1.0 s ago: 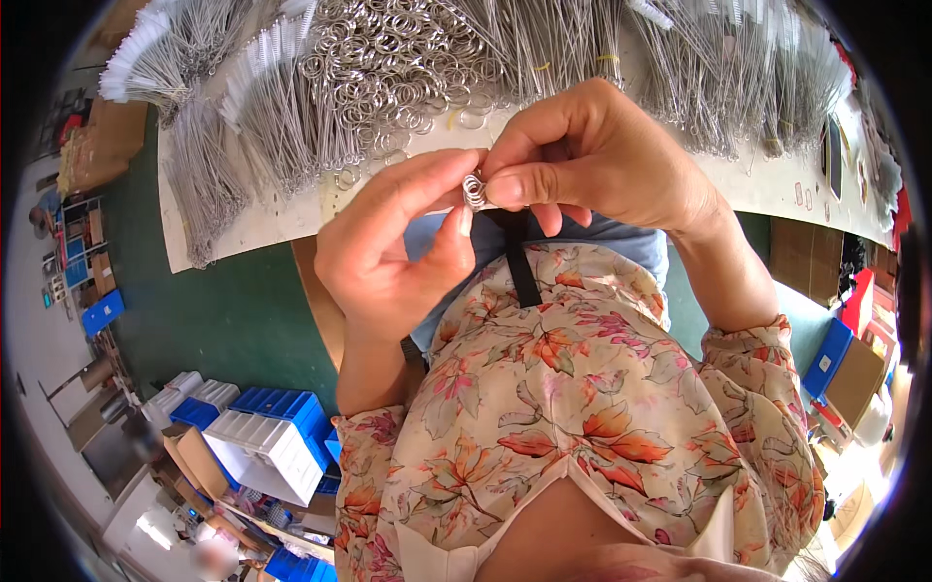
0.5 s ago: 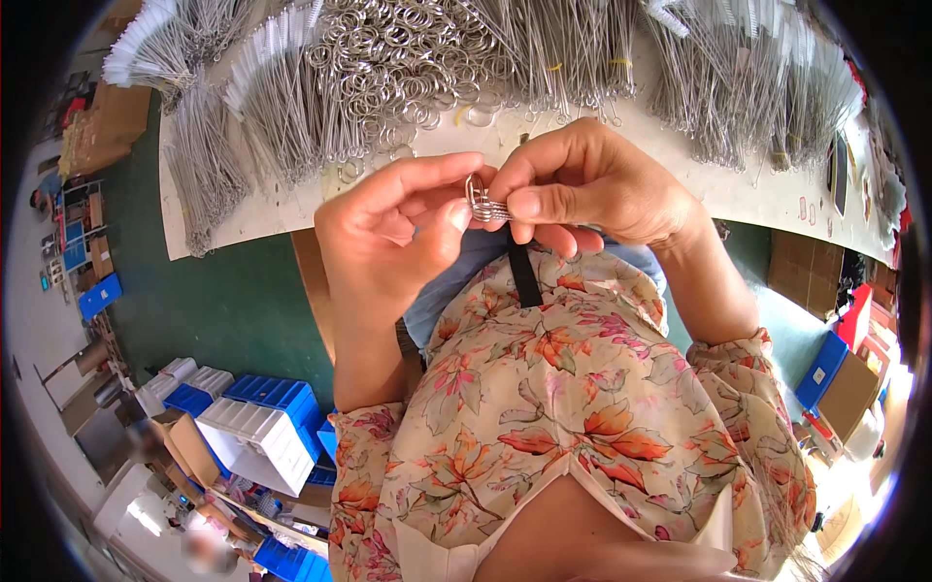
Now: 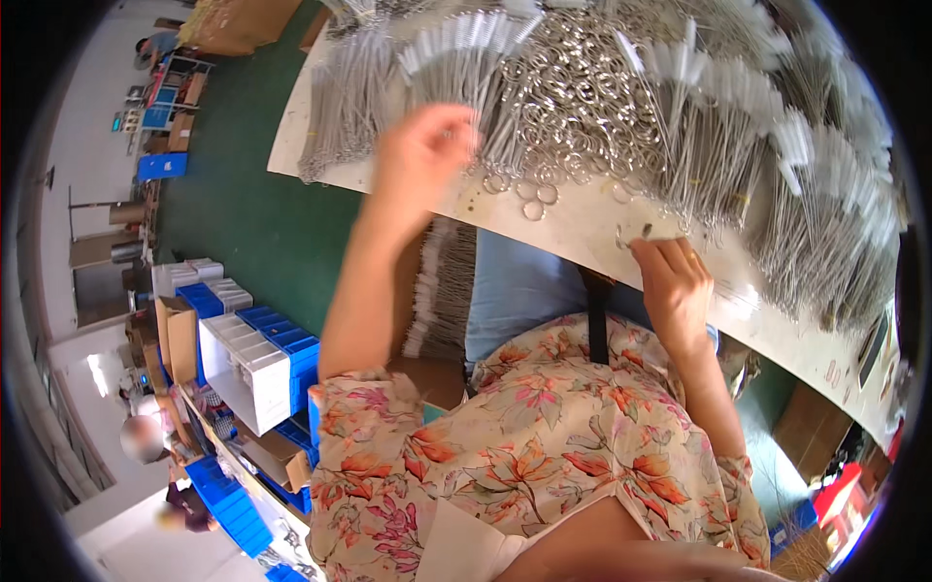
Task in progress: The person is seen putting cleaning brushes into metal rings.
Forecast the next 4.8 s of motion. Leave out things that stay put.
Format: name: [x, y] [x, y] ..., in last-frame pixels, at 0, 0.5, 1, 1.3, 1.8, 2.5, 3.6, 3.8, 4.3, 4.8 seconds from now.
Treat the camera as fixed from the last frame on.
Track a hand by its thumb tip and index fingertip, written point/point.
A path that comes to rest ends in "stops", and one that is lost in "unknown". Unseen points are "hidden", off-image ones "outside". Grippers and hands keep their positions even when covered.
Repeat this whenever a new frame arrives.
metal ring: [622, 237] [611, 256] stops
bunch of white-bristled cleaning brushes: hidden hidden hidden hidden hidden [433, 64] [679, 126] [607, 291] [694, 293] [761, 334]
left hand: [469, 138]/[474, 117] [336, 93]/[327, 102] [314, 36]/[320, 35] [472, 68]/[456, 66] [462, 56]/[453, 56] [460, 89]/[495, 71] [693, 158]/[705, 137] [674, 210]/[685, 194] [667, 375]/[717, 186] [646, 318]/[647, 276]
right hand: [650, 263]/[642, 246] [637, 270]/[637, 258] [660, 99]/[667, 94] [839, 100]/[826, 86] [804, 203]/[804, 203] unknown

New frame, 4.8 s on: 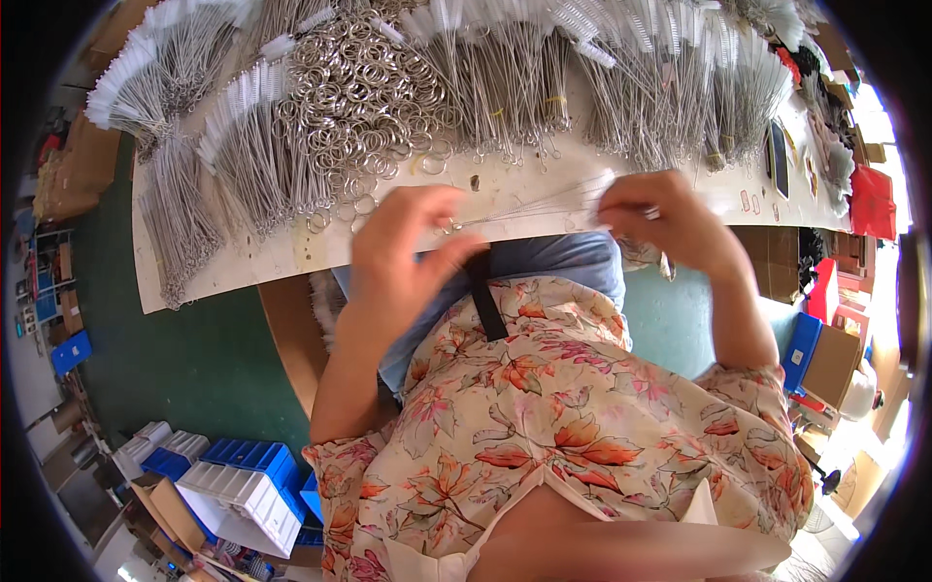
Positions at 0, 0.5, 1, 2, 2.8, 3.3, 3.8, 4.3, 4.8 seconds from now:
metal ring: [451, 227] [440, 213] [457, 252] [449, 215] [428, 233] [387, 264] [323, 296] [249, 393] hidden
bunch of thin wire cleaning brushes: [542, 205] [524, 206] [465, 255] [466, 240] [440, 257] [414, 270] [357, 310] [286, 417] [382, 383]
bunch of white-bristled cleaning brushes: [641, 212] [569, 216] [490, 265] [485, 248] [452, 257] [423, 280] [345, 332] [285, 425] [379, 394]
left hand: [503, 264]/[477, 226] [437, 217]/[429, 221] [435, 251]/[452, 224] [431, 227]/[430, 175] [404, 218]/[420, 209] [356, 255]/[370, 243] [304, 299]/[318, 288] [235, 391]/[245, 383] [409, 355]/[406, 349]
right hand: [606, 219]/[604, 216] [493, 242]/[491, 234] [500, 261]/[490, 264] [471, 211]/[464, 207] [475, 250]/[463, 252] [427, 258]/[423, 254] [363, 303]/[363, 293] [370, 277]/[372, 271] [389, 253]/[394, 254]

